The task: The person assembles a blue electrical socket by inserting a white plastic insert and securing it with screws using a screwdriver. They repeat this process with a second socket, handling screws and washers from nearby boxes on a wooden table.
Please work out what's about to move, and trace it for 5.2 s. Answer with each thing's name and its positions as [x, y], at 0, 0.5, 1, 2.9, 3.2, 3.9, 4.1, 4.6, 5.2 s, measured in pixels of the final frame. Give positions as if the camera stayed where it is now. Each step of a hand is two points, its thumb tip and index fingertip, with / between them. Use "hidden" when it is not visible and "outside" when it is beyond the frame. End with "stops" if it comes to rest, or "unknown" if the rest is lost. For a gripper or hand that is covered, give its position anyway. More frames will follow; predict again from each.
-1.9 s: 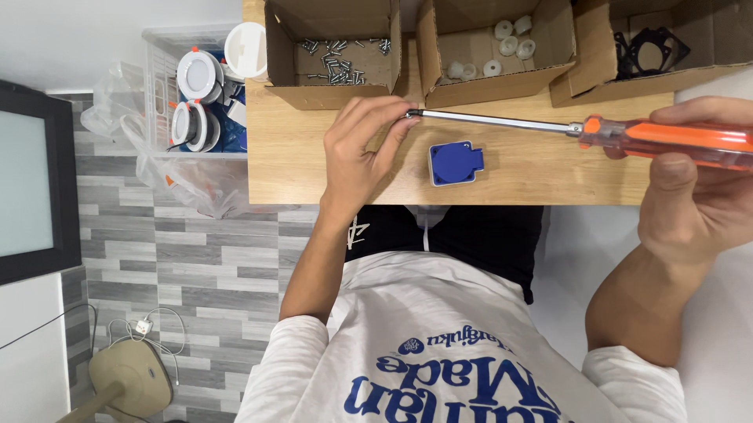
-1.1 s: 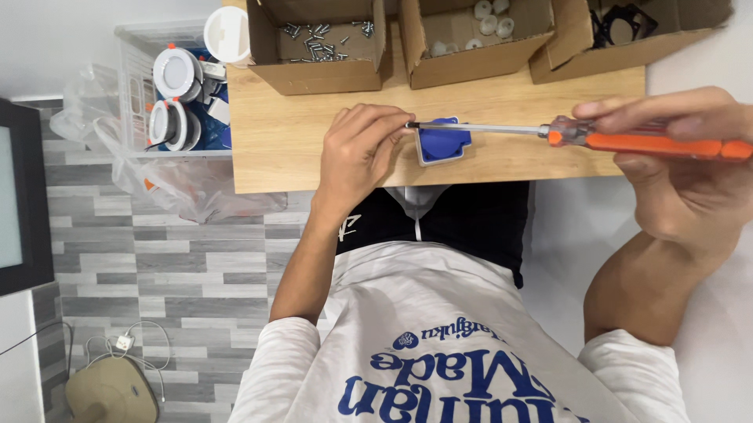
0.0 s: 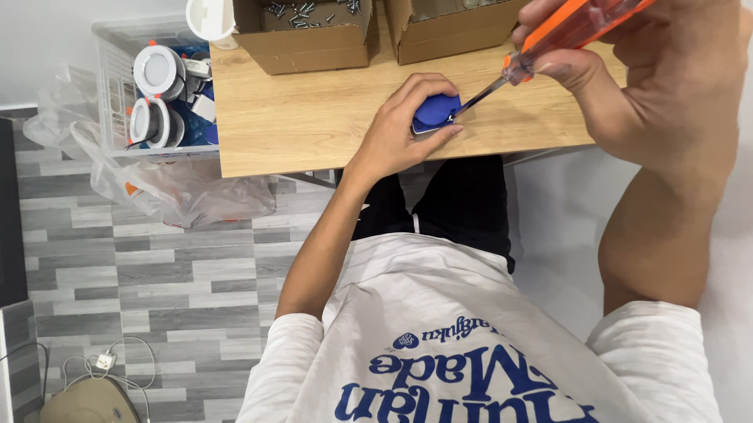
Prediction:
orange-handled screwdriver: [532, 53] [510, 58] [527, 65] [521, 93] [514, 79] [516, 68] [519, 74] [520, 120] [516, 100]
small silver screw: [451, 119] [449, 113] [446, 105] [442, 106] [443, 105] [444, 102] [445, 103] [446, 117] [447, 111]
right hand: [542, 57]/[587, 31] [508, 71]/[576, 13] [462, 104]/[552, 5] [498, 44]/[537, 13] [459, 105]/[550, 51] [494, 82]/[528, 4] [465, 79]/[530, 13] [508, 102]/[496, 124] [469, 112]/[563, 74]

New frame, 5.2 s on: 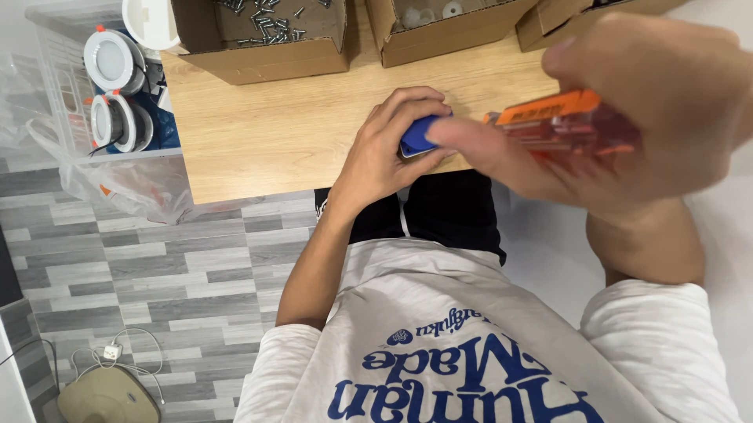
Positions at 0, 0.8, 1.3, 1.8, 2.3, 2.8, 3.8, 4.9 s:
orange-handled screwdriver: [524, 125] [525, 108] [518, 110] [522, 114] [519, 123] [520, 135] [591, 128] outside
left hand: [458, 157]/[449, 115] [460, 158]/[452, 118] [459, 158]/[452, 119] [460, 160]/[452, 119] [455, 158]/[452, 119] [459, 157]/[451, 118] [459, 160]/[442, 116] [351, 215]/[359, 221]
right hand: [468, 135]/[582, 95] [479, 124]/[551, 20] [487, 156]/[521, 28] [480, 139]/[537, 50] [462, 167]/[526, 66] [545, 137]/[495, 111] [601, 131]/[617, 86] [411, 28]/outside

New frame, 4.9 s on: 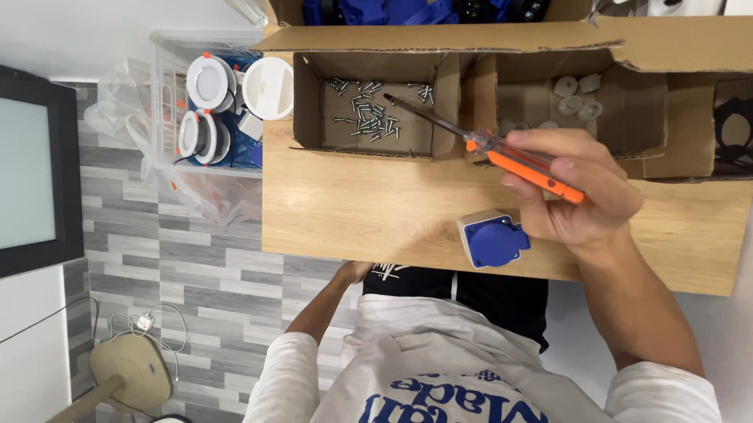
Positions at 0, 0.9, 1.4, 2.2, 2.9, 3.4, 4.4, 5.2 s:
orange-handled screwdriver: [488, 148] [493, 155] [478, 159] [673, 288] [617, 299] [599, 303] [586, 329] [570, 363]
small silver screw: hidden hidden hidden [461, 208] [460, 249] [448, 253] [435, 278] [451, 342]
left hand: [393, 260]/[399, 267] [400, 257]/[400, 257] [400, 257]/[403, 265] [410, 333]/[407, 318] [467, 269]/[470, 253] [449, 267]/[451, 259] [431, 278]/[438, 274] [450, 341]/[451, 331]
right hand: [517, 181]/[560, 171] [520, 193]/[565, 183] [493, 184]/[514, 184] outside [694, 350]/[733, 349] [670, 349]/[716, 350] [644, 376]/[705, 380] [592, 385]/[659, 367]

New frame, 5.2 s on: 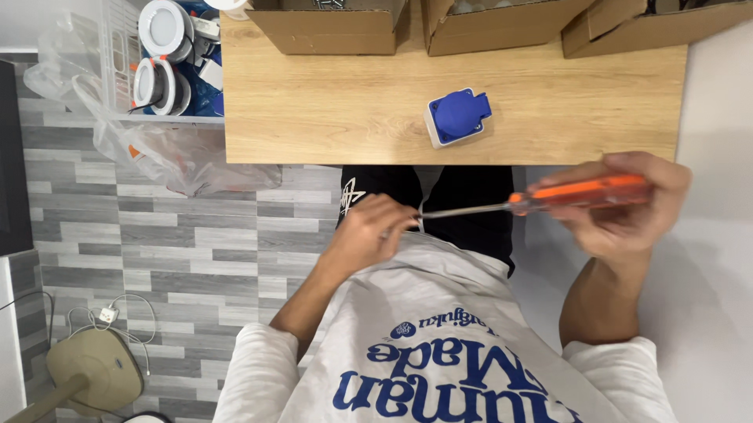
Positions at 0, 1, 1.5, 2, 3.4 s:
orange-handled screwdriver: [527, 202] [350, 179] [436, 43] [475, 43] [444, 94]
blue electrical socket: [458, 116] [458, 112] [468, 105] [470, 109] [466, 100]
small silver screw: [418, 216] [456, 199] [457, 121] [466, 109] [443, 114]
left hand: [418, 229]/[419, 220] [373, 180]/[230, 144] [455, 65]/outside [480, 69]/outside [393, 23]/[362, 7]
right hand: [549, 221]/[604, 176] [444, 154]/[450, 89] [442, 147]/[462, 84] [443, 143]/[466, 86] [444, 140]/[461, 82]

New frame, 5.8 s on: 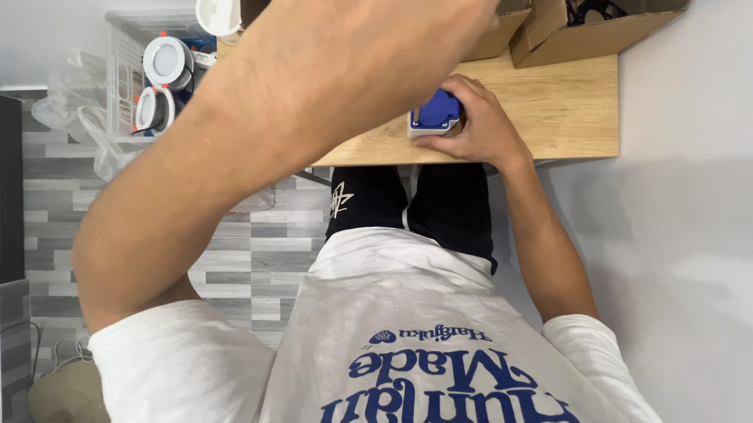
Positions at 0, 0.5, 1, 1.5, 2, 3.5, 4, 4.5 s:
orange-handled screwdriver: hidden hidden [431, 97] [403, 93] [424, 39] [463, 32] [458, 64] [298, 28]
blue electrical socket: [434, 113] [438, 118] [431, 110] [431, 112] [434, 109] hidden [401, 73] [428, 115]
small silver screw: hidden hidden [428, 128] [396, 109] hidden hidden hidden [409, 124]
right hand: [418, 151]/[431, 94] [418, 148]/[430, 96] [417, 152]/[426, 90] [416, 150]/[431, 99] [430, 133]/[440, 109] [513, 170]/[503, 166] [502, 69]/[534, 52] [416, 145]/[423, 97]

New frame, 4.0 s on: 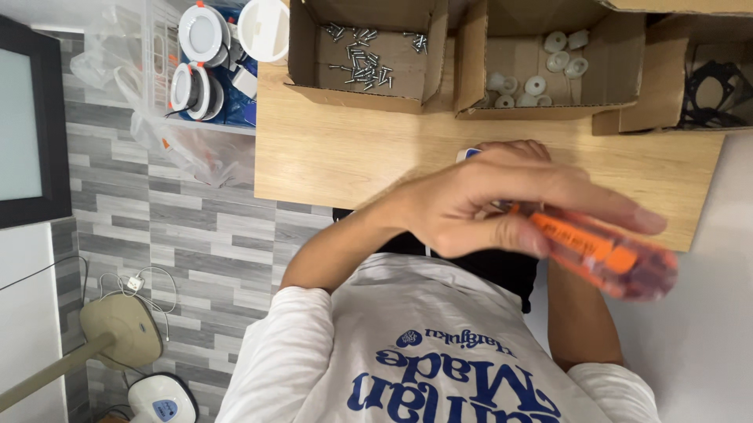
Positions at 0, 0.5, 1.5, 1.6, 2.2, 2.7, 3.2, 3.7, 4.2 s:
orange-handled screwdriver: [553, 233] [371, 218] [337, 38] [337, 39] [239, 134] [369, 179] [373, 183] [377, 195] [261, 209]
blue electrical socket: [469, 156] [487, 171] stops
small silver screw: hidden hidden hidden hidden [434, 59] [536, 180] [539, 192] [530, 200] [427, 160]
left hand: [542, 248]/[627, 217] [286, 312]/[329, 268] [327, 54]/[270, 36] [324, 56]/[264, 40] [233, 158]/[99, 181] [327, 194]/[246, 171] [333, 199]/[258, 168] [342, 205]/[265, 182] [242, 232]/[139, 224]
right hand: [596, 184]/[646, 193] [467, 201]/[485, 151] [462, 203]/[485, 150] [462, 202]/[484, 151] [464, 209]/[489, 144] [519, 204]/[547, 182] [532, 201]/[541, 195] [525, 205]/[528, 208] [448, 209]/[505, 161]

